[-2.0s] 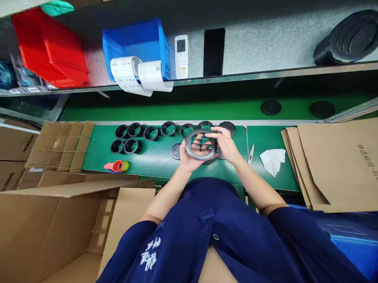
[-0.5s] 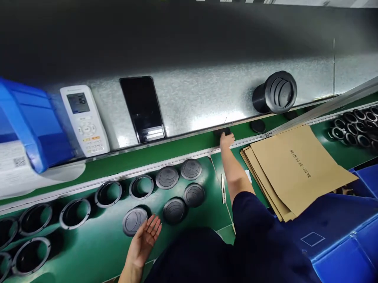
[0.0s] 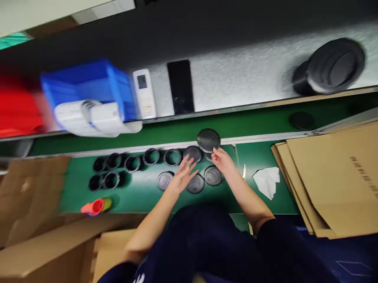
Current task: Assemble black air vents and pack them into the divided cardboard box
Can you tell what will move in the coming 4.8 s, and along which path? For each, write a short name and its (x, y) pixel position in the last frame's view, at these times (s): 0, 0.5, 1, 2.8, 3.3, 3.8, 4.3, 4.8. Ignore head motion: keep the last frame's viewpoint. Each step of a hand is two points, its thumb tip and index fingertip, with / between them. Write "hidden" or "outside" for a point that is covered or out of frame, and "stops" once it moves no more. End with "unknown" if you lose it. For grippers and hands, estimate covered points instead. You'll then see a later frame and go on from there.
black round louvered vent cover: (209, 141) (184, 180) (192, 190) (171, 160) stops
black round louvered vent cover: (302, 120) (302, 120) (302, 120) (302, 120) (281, 133) (254, 150) (216, 173) (206, 195)
left hand: (189, 167)/(188, 158) (155, 181)/(181, 173) (165, 191)/(194, 190) (178, 187)/(181, 178) (197, 176)/(194, 171) (211, 170)/(207, 160) (203, 174)/(217, 163) (190, 192)/(210, 187)
right hand: (212, 147)/(219, 153) (192, 192)/(186, 181) (206, 204)/(190, 192) (244, 129)/(245, 128) unknown

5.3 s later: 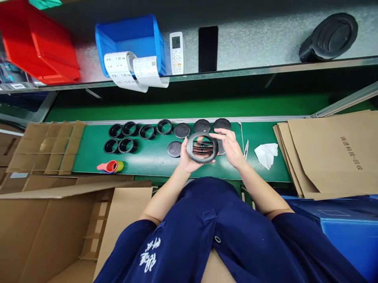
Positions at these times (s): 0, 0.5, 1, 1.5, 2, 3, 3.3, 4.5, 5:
black round louvered vent cover: (202, 126) (202, 126) (202, 126) (202, 126) (202, 126) (187, 149) (140, 197) (96, 248) (94, 250)
black round louvered vent cover: (202, 147) (178, 151) (160, 127) (159, 129) (166, 128) stops
assembled black air vent: (222, 124) (222, 124) (222, 124) (222, 124) (222, 124) (230, 142) (194, 150) (101, 231) hidden
left hand: (187, 137)/(205, 138) (170, 142)/(179, 143) (146, 153)/(156, 151) (150, 159)/(155, 156) (179, 145)/(180, 143) (196, 159)/(187, 142) (153, 197)/(132, 192) (102, 242)/(90, 247) unknown
right hand: (224, 140)/(209, 135) (179, 165)/(176, 144) (156, 136)/(157, 118) (152, 129)/(153, 121) (203, 128)/(208, 113) (230, 143)/(225, 136) (191, 151)/(187, 145) (101, 236)/(95, 231) unknown

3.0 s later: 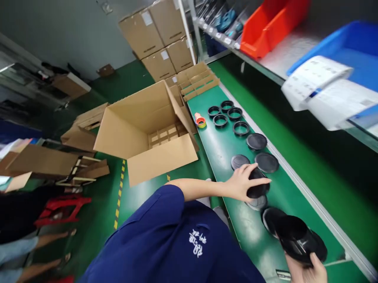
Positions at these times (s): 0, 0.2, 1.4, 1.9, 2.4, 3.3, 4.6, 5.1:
black round louvered vent cover: (258, 182) (195, 156) (155, 137) (154, 137) (154, 137) (154, 137) (154, 137) hidden
black round louvered vent cover: (266, 162) (266, 162) (266, 162) (266, 162) (270, 162) (235, 169) (187, 127) hidden
black round louvered vent cover: (256, 141) (256, 141) (256, 141) (256, 141) (256, 141) (200, 146) (174, 129) hidden
assembled black air vent: (302, 242) (258, 188) (163, 134) hidden hidden (163, 133) (163, 133) hidden
left hand: (254, 199)/(268, 181) (198, 167)/(196, 149) (158, 139)/(155, 134) unknown
right hand: (309, 252)/(309, 232) (259, 188)/(260, 177) (160, 136)/(162, 131) unknown

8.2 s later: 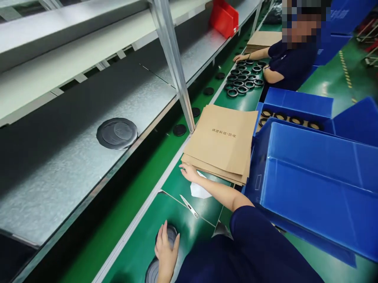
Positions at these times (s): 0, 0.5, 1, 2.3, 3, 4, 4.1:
black round louvered vent cover: (180, 130) (175, 129) (141, 182) outside outside outside outside
right hand: (181, 170)/(178, 168) (180, 132)/(178, 133) (148, 186)/(152, 186) outside outside outside outside

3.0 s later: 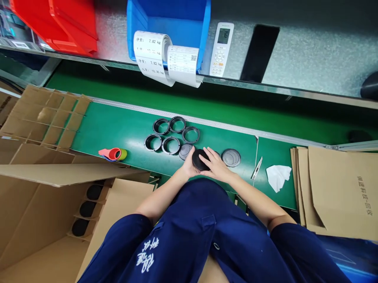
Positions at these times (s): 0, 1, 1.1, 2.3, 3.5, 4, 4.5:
black round louvered vent cover: (201, 160) (195, 135) (195, 135) (198, 137) (198, 137) (197, 139) (158, 170)
black round louvered vent cover: (186, 151) (186, 151) (186, 151) (189, 159) (172, 146) (183, 150) (90, 223)
left hand: (196, 147)/(208, 153) (180, 159)/(181, 159) (180, 159)/(180, 159) (175, 153)/(191, 151) (160, 164)/(161, 161) (185, 160)/(182, 143) (104, 221)/(74, 223)
right hand: (199, 175)/(198, 155) (187, 135)/(190, 125) (185, 139)/(188, 128) (200, 153)/(190, 153) (161, 149)/(163, 138) (192, 145)/(198, 129) unknown

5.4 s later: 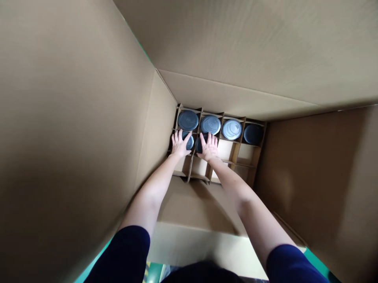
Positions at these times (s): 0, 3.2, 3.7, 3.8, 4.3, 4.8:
left hand: (190, 153)/(190, 134) outside outside outside outside outside
right hand: (197, 155)/(202, 134) outside unknown

